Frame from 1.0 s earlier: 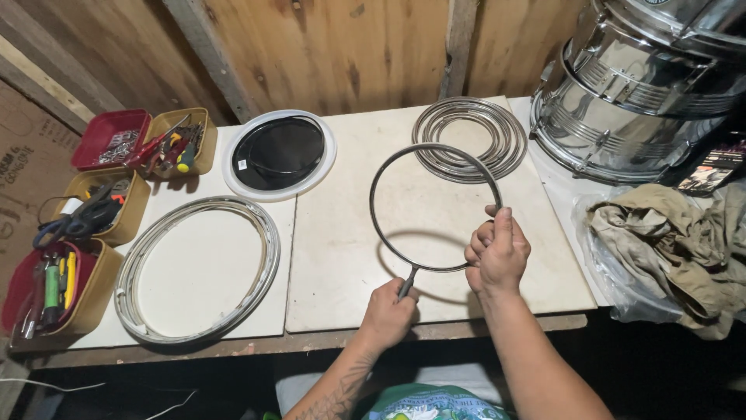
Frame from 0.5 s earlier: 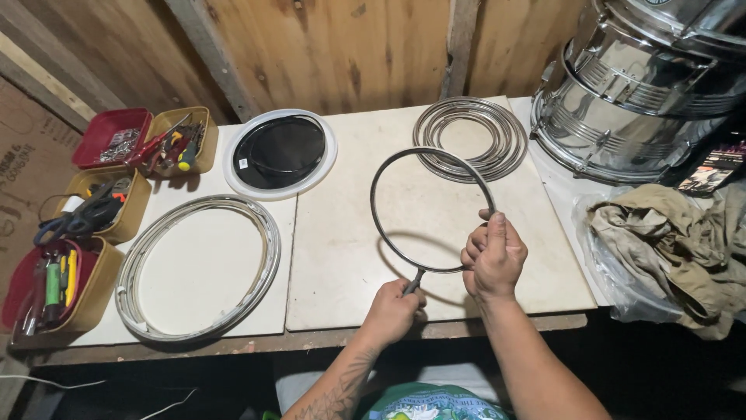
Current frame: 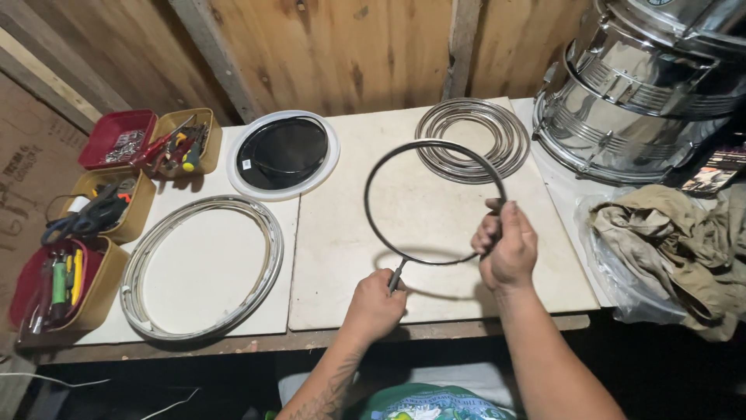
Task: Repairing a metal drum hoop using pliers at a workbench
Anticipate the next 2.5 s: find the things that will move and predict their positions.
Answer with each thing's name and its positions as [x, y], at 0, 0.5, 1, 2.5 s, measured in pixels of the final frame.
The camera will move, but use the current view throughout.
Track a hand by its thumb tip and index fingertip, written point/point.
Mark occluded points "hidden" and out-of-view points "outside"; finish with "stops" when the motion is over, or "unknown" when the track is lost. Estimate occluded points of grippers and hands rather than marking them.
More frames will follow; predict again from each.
right hand: [513, 201]/[489, 203] [512, 201]/[488, 211] [514, 200]/[491, 210] [516, 203]/[500, 216]

